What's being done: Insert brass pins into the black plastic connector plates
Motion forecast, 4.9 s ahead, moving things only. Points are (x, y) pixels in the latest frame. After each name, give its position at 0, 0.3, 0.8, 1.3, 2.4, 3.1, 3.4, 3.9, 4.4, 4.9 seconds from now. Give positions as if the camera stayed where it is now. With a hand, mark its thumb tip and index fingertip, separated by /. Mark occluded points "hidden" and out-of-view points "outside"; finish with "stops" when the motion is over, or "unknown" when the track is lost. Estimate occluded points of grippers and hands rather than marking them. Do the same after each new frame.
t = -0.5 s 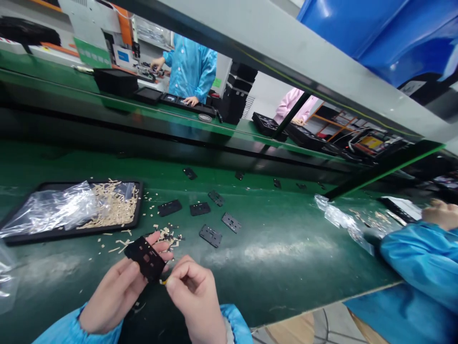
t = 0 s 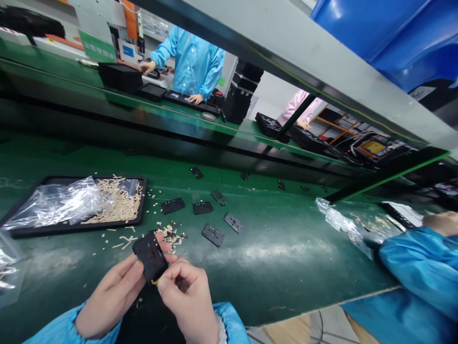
black plastic connector plate: (150, 256) (149, 255) (151, 253) (151, 254) (138, 263) (131, 264) (138, 266) (145, 267) (144, 273) (144, 278)
small brass contact strip: (155, 282) (154, 281) (154, 280) (155, 282) (149, 286) (147, 285) hidden hidden hidden hidden
left hand: (147, 255)/(159, 237) (146, 255)/(160, 237) (148, 254)/(159, 234) (152, 256)/(159, 242) (147, 260)/(144, 262) (146, 263)/(141, 259) (151, 260)/(153, 251) (154, 269)/(153, 274) (148, 275)/(149, 292) (143, 281)/(152, 296)
right hand: (161, 282)/(163, 293) (161, 279)/(163, 290) (163, 280)/(165, 290) (163, 283)/(165, 293) (158, 287)/(150, 300) (158, 287)/(148, 305) (162, 279)/(145, 285) (155, 275)/(158, 275) (156, 291)/(165, 288) (154, 295)/(165, 295)

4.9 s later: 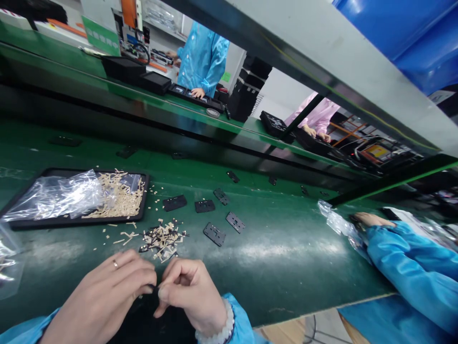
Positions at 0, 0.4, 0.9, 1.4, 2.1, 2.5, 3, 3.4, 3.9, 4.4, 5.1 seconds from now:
black plastic connector plate: (152, 289) (153, 267) (153, 238) (214, 165) (220, 166) stops
small brass contact strip: hidden hidden hidden hidden hidden (174, 232) (157, 259) (148, 253) (134, 252) (113, 234) (115, 230)
left hand: (145, 280)/(153, 296) (149, 269)/(156, 273) (158, 254)/(159, 253) (132, 238)/(138, 229) (169, 234)/(168, 235) (169, 237)/(167, 236) (159, 247)/(155, 265) (143, 255)/(145, 258) (121, 265)/(135, 255) (107, 241)/(113, 243) (101, 237)/(114, 235)
right hand: (156, 297)/(167, 295) (187, 239)/(168, 255) (166, 248)/(162, 258) (224, 176)/(222, 175) (178, 238)/(173, 235) (179, 227)/(176, 234) (163, 262)/(153, 263) (158, 254)/(151, 254) (137, 250)/(132, 251) (127, 231)/(121, 235) (131, 218)/(124, 226)

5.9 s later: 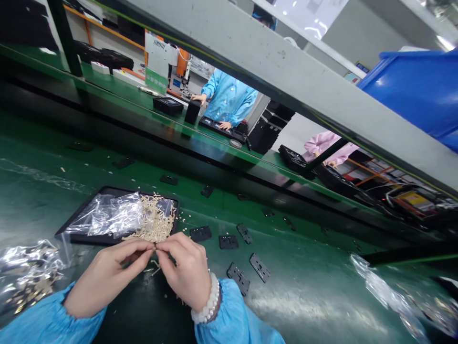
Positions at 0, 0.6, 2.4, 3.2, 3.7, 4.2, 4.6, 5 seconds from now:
black plastic connector plate: (242, 196) (242, 196) (228, 246) (205, 307) (187, 306) (191, 317) (184, 314) (188, 313)
small brass contact strip: (155, 247) (156, 254) (193, 283) (179, 291) (177, 306) (151, 323) stops
left hand: (154, 252)/(156, 250) (140, 275)/(157, 262) (186, 269)/(183, 280) (172, 292)/(173, 295) (156, 274)/(158, 253) (168, 289)/(156, 261) (162, 285)/(154, 263) (161, 281)/(153, 263)
right hand: (159, 247)/(155, 250) (162, 254)/(157, 260) (197, 274)/(191, 261) (177, 298)/(182, 305) (179, 303)/(183, 315) (153, 324)/(159, 332) (156, 321)/(161, 328) (159, 321)/(162, 330)

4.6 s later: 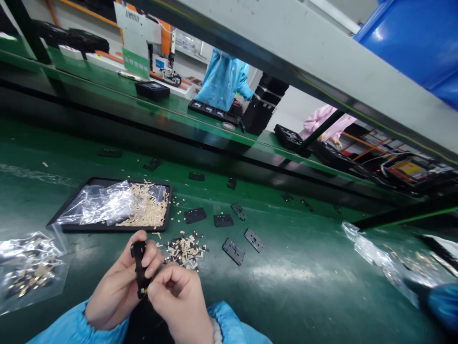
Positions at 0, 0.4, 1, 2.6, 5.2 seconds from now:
black plastic connector plate: (140, 268) (142, 266) (144, 265) (139, 273) (154, 267)
small brass contact strip: (145, 290) (146, 290) (146, 291) (154, 291) (157, 290)
left hand: (153, 260)/(144, 241) (150, 256)/(143, 241) (153, 258)/(142, 242) (133, 267)/(127, 249) (149, 283)/(139, 300)
right hand: (149, 289)/(155, 294) (152, 289)/(156, 296) (149, 290)/(158, 299) (159, 290)/(164, 303) (149, 292)/(164, 295)

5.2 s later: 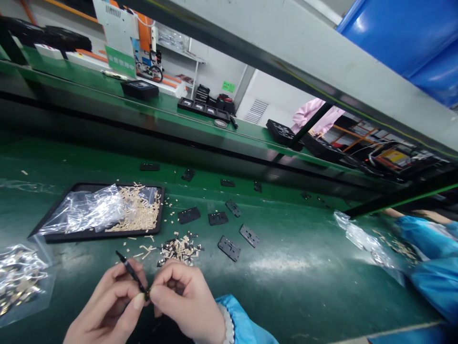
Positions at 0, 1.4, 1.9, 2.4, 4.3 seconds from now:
black plastic connector plate: (133, 274) (128, 275) (121, 286) (127, 275) (162, 271)
left hand: (140, 289)/(131, 307) (136, 289)/(125, 282) (133, 299)/(113, 301) (139, 288)/(124, 276) unknown
right hand: (137, 299)/(155, 300) (154, 291)/(152, 304) (152, 296)/(146, 302) (164, 290)/(154, 297) (166, 274)/(166, 268)

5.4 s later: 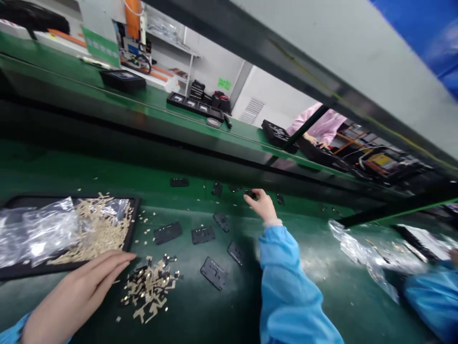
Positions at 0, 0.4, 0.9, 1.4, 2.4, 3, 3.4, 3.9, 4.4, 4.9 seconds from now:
black plastic connector plate: (250, 194) outside hidden hidden hidden hidden hidden hidden hidden hidden
small brass contact strip: hidden hidden (139, 288) (136, 291) (126, 303) (53, 308) (36, 280) (43, 295) (45, 281) (104, 269)
left hand: (119, 270)/(132, 257) (147, 290)/(151, 282) (122, 306)/(136, 288) (120, 300)/(137, 291) (116, 316)/(120, 317) (35, 320)/(55, 312) (19, 283)/(43, 282) (14, 322)/(46, 305) (34, 292)/(50, 289) (90, 275)/(101, 271)
right hand: (244, 200)/(246, 194) outside/(195, 316) (143, 297)/(139, 292) (128, 296)/(139, 299) (134, 309)/(127, 315) (107, 267)/(97, 278) (78, 250)/(58, 252) (58, 293)/(43, 303) (81, 251)/(83, 250) (99, 277)/(122, 273)

